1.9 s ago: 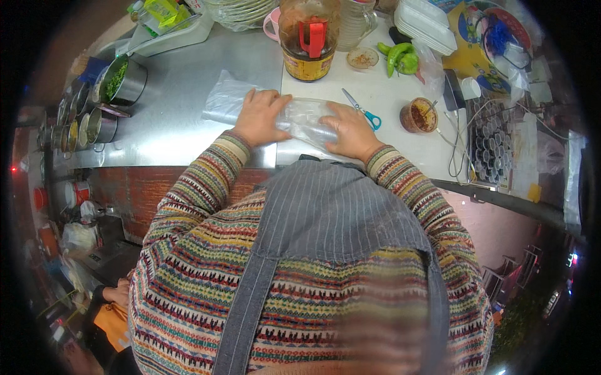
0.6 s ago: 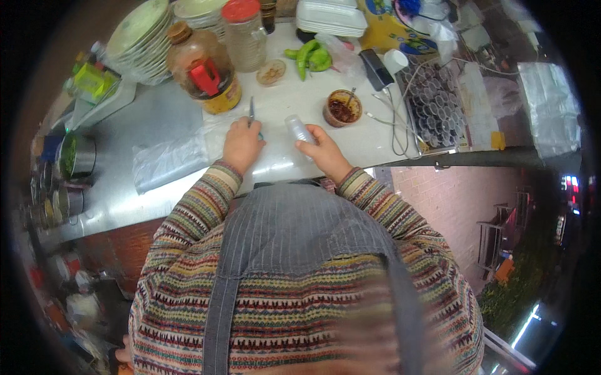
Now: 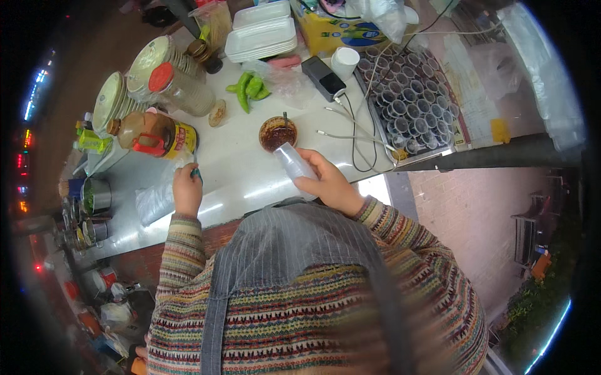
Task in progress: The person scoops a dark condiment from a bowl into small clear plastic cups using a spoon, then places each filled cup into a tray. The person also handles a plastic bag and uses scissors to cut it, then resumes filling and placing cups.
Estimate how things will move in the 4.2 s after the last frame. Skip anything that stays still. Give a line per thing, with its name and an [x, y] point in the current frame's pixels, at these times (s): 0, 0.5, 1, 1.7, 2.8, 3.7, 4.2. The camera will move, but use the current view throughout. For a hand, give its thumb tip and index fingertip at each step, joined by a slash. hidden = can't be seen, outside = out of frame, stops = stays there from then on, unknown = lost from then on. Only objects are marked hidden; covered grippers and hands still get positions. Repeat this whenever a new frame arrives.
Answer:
blue-handled scissors: [195, 172] [298, 124] [359, 90] [354, 85] [347, 86] stops
stack of clear plastic cups: [296, 167] [362, 172] [397, 189] [392, 174] [228, 171] [231, 163] [221, 165]
left hand: [193, 175]/[195, 165] [290, 120]/[291, 109] [360, 90]/[357, 87] [352, 80]/[345, 79] [205, 155]/[227, 149] [235, 169]/[223, 155] [227, 170]/[216, 154]
right hand: [297, 182]/[295, 153] [362, 185]/[358, 154] [397, 199]/[397, 173] [392, 185]/[390, 160] [237, 164]/[240, 158] [242, 156]/[244, 153] [229, 161]/[233, 157]

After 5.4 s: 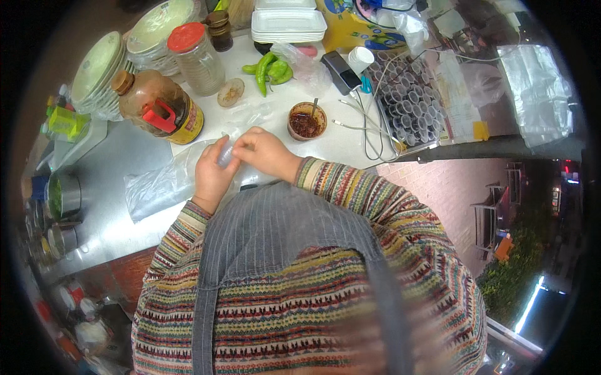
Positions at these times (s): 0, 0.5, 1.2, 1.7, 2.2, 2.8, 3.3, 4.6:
left hand: [237, 157]/[225, 136] [243, 158]/[228, 136] [234, 151]/[224, 135] [221, 142]/[229, 137] [220, 144]/[231, 137] [221, 147]/[226, 137] [210, 149]/[219, 141] [296, 153]/[291, 141]
right hand: [238, 148]/[240, 146] [241, 149]/[242, 146] [245, 137]/[247, 134] [237, 148]/[238, 147] [236, 151]/[236, 149] [239, 143]/[237, 140] [242, 160]/[241, 157] [314, 116]/[312, 112]

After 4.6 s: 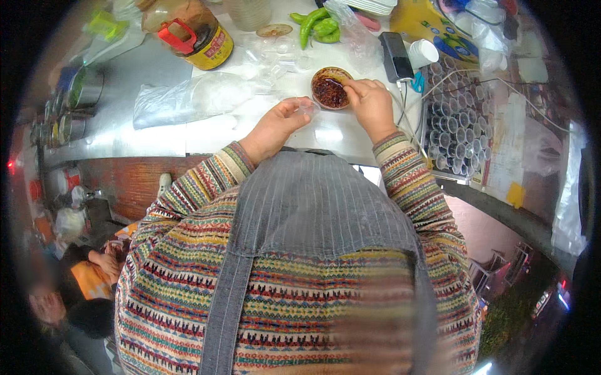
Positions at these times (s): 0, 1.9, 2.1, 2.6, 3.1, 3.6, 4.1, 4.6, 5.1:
small clear lidded plastic cup: [306, 110] [324, 80] [326, 81] [324, 85] [300, 88] [304, 89] [309, 84] [322, 81] [310, 77]
small metal spoon: [342, 83] [352, 80] [352, 85] [364, 83] [340, 84] [346, 93] [363, 82] [352, 85] [358, 94]
left hand: [309, 117]/[312, 104] [323, 94]/[324, 72] [326, 96]/[327, 73] [322, 98]/[324, 75] [301, 99]/[302, 79] [304, 102]/[305, 83] [310, 97]/[310, 76] [321, 96]/[323, 70] [312, 93]/[313, 68]
right hand: [347, 88]/[346, 83] [368, 92]/[367, 85] [367, 98]/[365, 91] [382, 93]/[378, 86] [349, 93]/[349, 89] [356, 86]/[353, 86] [379, 83]/[374, 79] [367, 99]/[367, 89] [373, 101]/[371, 94]

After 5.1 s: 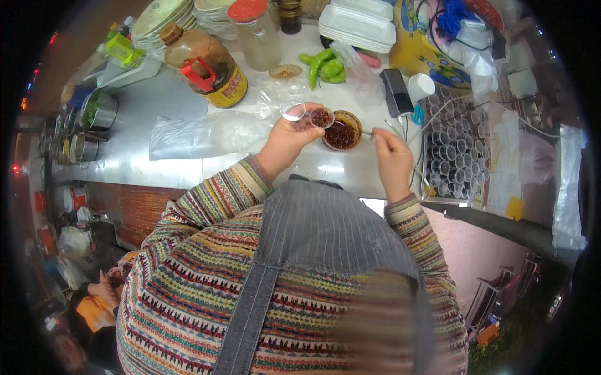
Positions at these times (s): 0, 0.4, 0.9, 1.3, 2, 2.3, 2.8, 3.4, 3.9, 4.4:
small clear lidded plastic cup: [321, 118] [333, 124] [329, 128] [327, 139] [327, 138] [328, 138] [328, 138] [324, 132] [321, 142] [320, 143]
left hand: [323, 133]/[323, 109] [329, 137]/[332, 111] [316, 127]/[320, 120] [323, 144]/[321, 135] [326, 133]/[324, 119] [315, 124]/[314, 117] [326, 137]/[322, 130] [315, 127]/[316, 121] [316, 134]/[318, 130] [316, 135]/[317, 131]
right hand: [377, 137]/[375, 131] [334, 145]/[339, 115] [327, 142]/[332, 119] [334, 133]/[331, 134] [334, 131]/[331, 122] [327, 123]/[323, 118] [334, 136]/[333, 130] [328, 130]/[332, 128] [328, 134]/[332, 135] [328, 135]/[331, 137]

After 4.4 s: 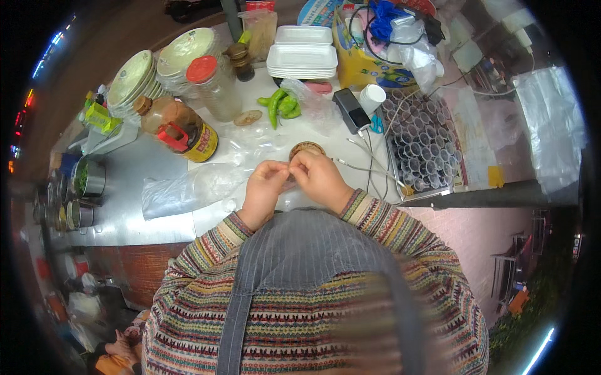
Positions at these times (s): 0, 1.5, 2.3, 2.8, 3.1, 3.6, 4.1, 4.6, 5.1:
small clear lidded plastic cup: [290, 176] [395, 139] [436, 122] hidden hidden hidden hidden hidden hidden
small clear lidded plastic cup: hidden hidden hidden hidden [228, 207] [240, 191] [280, 188] [274, 181] [272, 181]
small metal spoon: hidden [328, 161] [328, 161] [328, 161] [328, 161] [328, 161] [328, 161] [322, 159] [303, 156]
left hand: [285, 170]/[285, 166] [281, 166]/[286, 158] [271, 166]/[276, 162] [211, 161]/[215, 152] [221, 211]/[216, 200] [248, 202]/[237, 179] [279, 196]/[278, 178] [278, 189]/[277, 174] [275, 188]/[275, 174]
right hand: [294, 168]/[297, 168] [390, 150]/[398, 131] [435, 130]/[438, 116] [432, 128]/[429, 111] [341, 198]/[330, 181] [311, 203]/[301, 187] [289, 193]/[291, 187] [325, 162]/[326, 157] [309, 165]/[306, 161]

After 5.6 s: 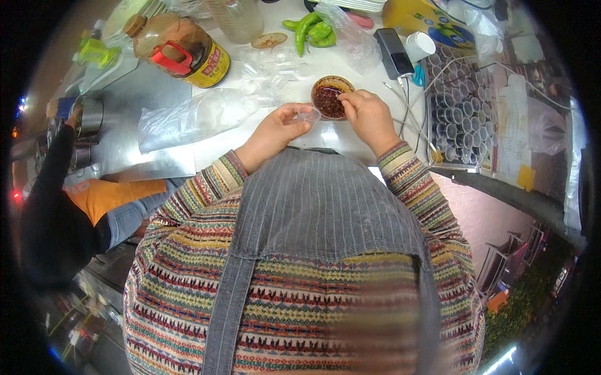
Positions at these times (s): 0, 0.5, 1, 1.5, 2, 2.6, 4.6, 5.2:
small clear lidded plastic cup: [308, 115] [308, 114] [300, 113] [321, 92] [327, 87] [320, 90] [320, 106] [318, 99]
small metal spoon: [336, 93] [334, 91] [346, 99] [361, 85] [355, 87] [373, 86] hidden hidden
left hand: [308, 125]/[311, 111] [309, 125]/[312, 111] [305, 123]/[305, 107] [324, 105]/[321, 87] [330, 101]/[329, 78] [321, 104]/[318, 80] [317, 108]/[313, 101] [313, 98]/[306, 89]
right hand: [345, 103]/[343, 98] [342, 100]/[340, 98] [360, 93]/[353, 93] [384, 88]/[375, 80] [375, 99]/[370, 90] [396, 101]/[388, 90] [329, 103]/[328, 98] [324, 100]/[324, 95]

